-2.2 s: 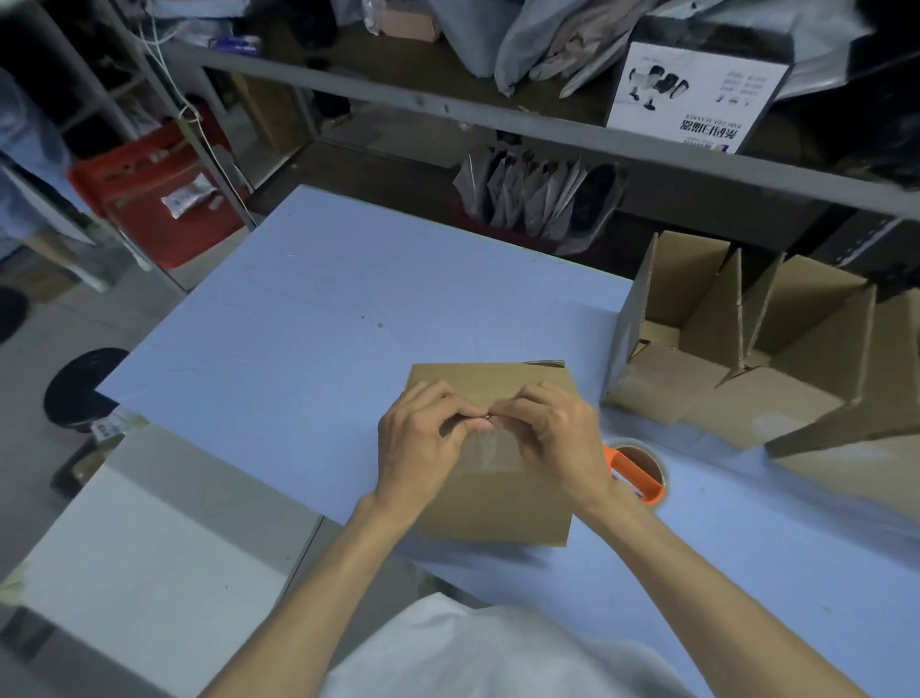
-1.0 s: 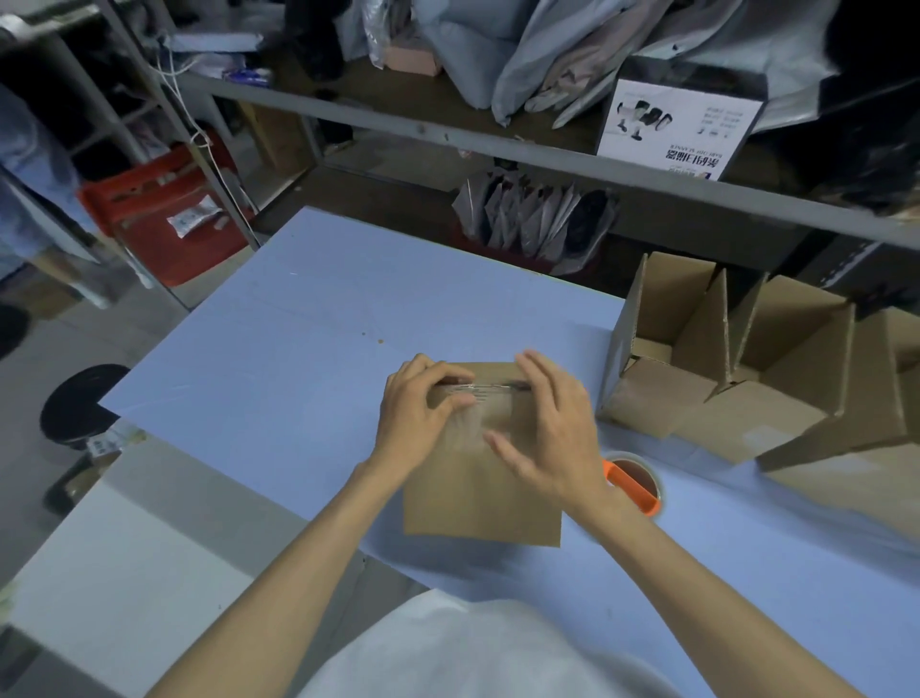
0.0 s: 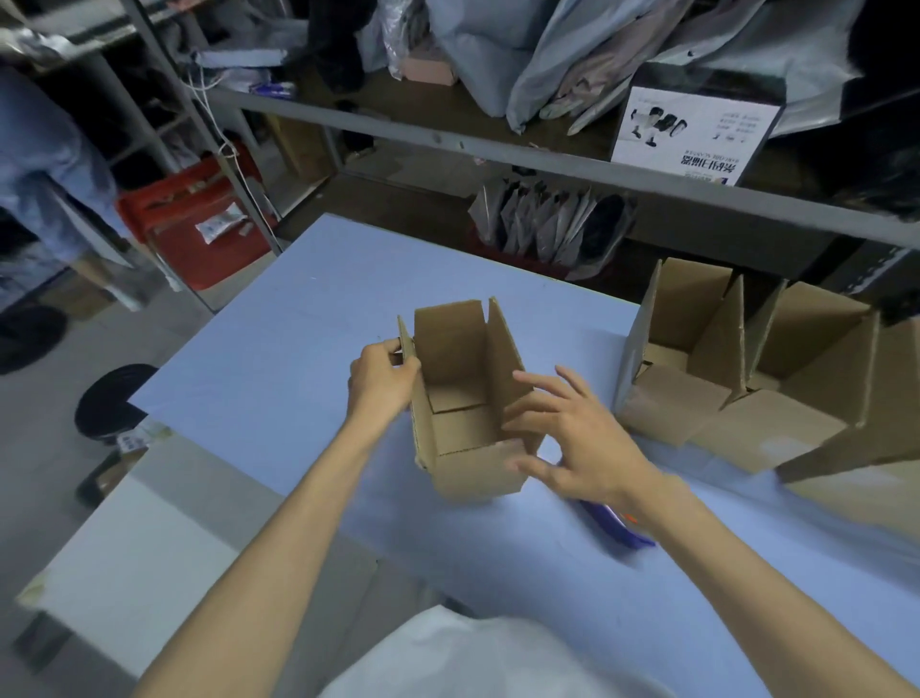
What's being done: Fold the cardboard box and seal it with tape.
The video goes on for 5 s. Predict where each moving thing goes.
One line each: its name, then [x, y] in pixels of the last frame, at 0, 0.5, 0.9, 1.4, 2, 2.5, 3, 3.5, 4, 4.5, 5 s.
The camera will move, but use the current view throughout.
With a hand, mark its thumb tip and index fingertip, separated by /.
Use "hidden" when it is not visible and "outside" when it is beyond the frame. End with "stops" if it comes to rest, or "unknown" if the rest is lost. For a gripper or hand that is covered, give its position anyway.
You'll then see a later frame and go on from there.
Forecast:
small brown cardboard box: [467, 403] [489, 363] [448, 477] [458, 488] [448, 471] [453, 452] [471, 453] stops
orange and blue tape dispenser: [618, 524] [618, 524] [618, 524] [618, 524] [619, 473] [638, 464] [664, 470] [634, 495] [653, 477] [675, 458] [659, 447]
left hand: [406, 361]/[423, 355] [500, 424]/[482, 330] [479, 391]/[499, 382] [525, 446]/[538, 445] [534, 484]/[506, 409] [532, 477]/[523, 402] [575, 449]/[593, 452] [563, 442]/[560, 453] [539, 446]/[548, 457] [527, 421]/[518, 426] [526, 431]/[501, 445]
right hand: [512, 450]/[515, 440] [553, 340]/[548, 366] [514, 399]/[538, 386] [524, 452]/[531, 463] [596, 521]/[624, 496] [625, 506]/[643, 486] [631, 507]/[654, 489] [603, 533]/[633, 473] [614, 509]/[625, 460] [647, 497]/[652, 442] [626, 484]/[629, 426]

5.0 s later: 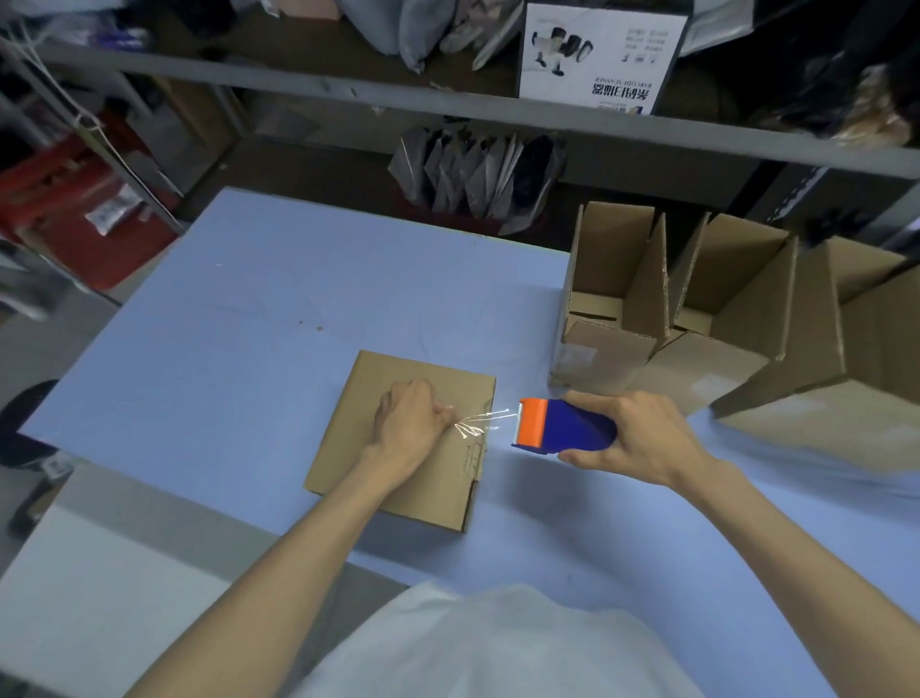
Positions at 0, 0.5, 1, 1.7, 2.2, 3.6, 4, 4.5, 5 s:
orange and blue tape dispenser: [565, 427] [543, 432] [548, 412] [568, 415] [571, 416] [522, 438] [558, 456] stops
left hand: [456, 408]/[431, 427] [460, 419]/[453, 410] [467, 419]/[488, 412] [504, 378]/[521, 398] [484, 367]/[506, 393] [445, 430]/[461, 427] [442, 421]/[435, 430] [453, 440]/[452, 448] [443, 445]/[440, 451]
right hand: [557, 452]/[558, 390] [534, 452]/[538, 406] [540, 435]/[554, 402] [553, 453]/[567, 372] [559, 455]/[572, 367] [516, 478]/[515, 406] [556, 494]/[553, 430] [558, 491]/[558, 427] [551, 493]/[555, 425]

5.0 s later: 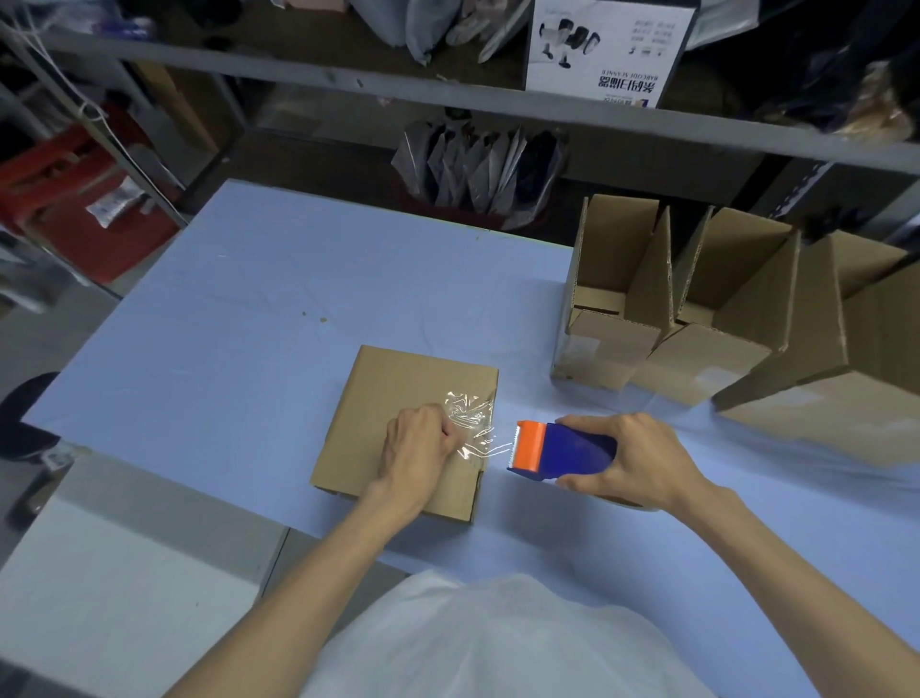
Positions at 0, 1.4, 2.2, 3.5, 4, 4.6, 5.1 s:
small brown cardboard box: [407, 432] [410, 431] [442, 399] [402, 421] [408, 414] [414, 403] [414, 408]
orange and blue tape dispenser: [563, 450] [579, 409] [568, 438] stops
left hand: [447, 434]/[445, 440] [471, 445]/[508, 435] [428, 322]/[404, 293] [389, 350]/[367, 325] [399, 358]/[390, 365] [403, 396]/[409, 331] [409, 373]/[405, 336]
right hand: [555, 480]/[559, 414] [585, 441]/[572, 378] [521, 369]/[533, 364] [400, 400]/[398, 382] [420, 364]/[419, 370] [457, 406]/[436, 339] [439, 428]/[431, 340]

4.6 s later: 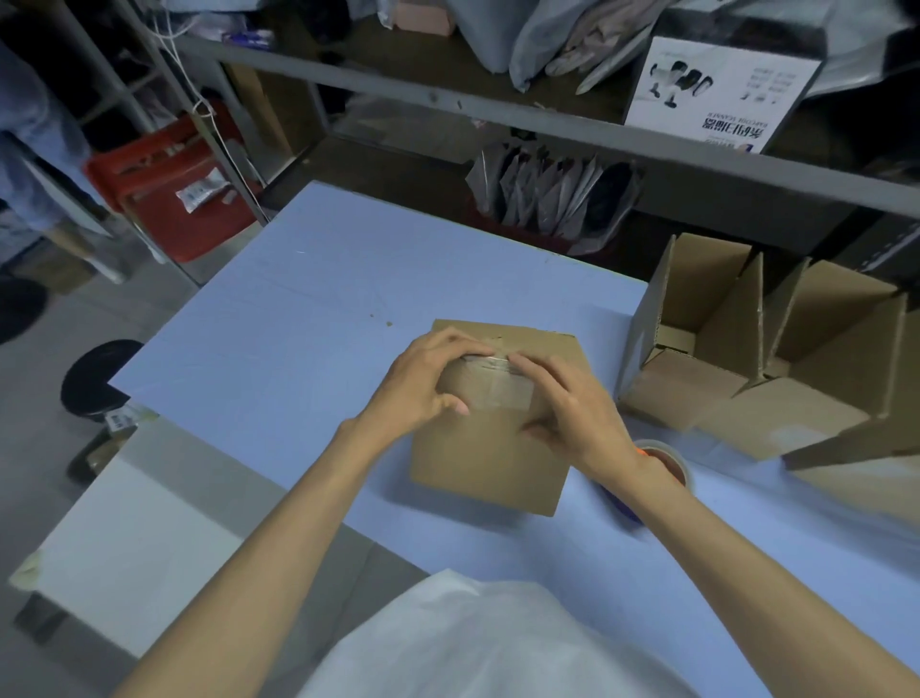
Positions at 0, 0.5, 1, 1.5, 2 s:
small brown cardboard box: [492, 420] [491, 425] [512, 414] [572, 340] [595, 300]
left hand: [479, 411]/[493, 349] [488, 390]/[488, 353] [472, 319]/[481, 316] [538, 306]/[525, 290] [569, 260]/[568, 242]
right hand: [528, 428]/[516, 360] [508, 447]/[512, 360] [600, 418]/[616, 351] [626, 337]/[635, 287] [644, 313]/[655, 261]

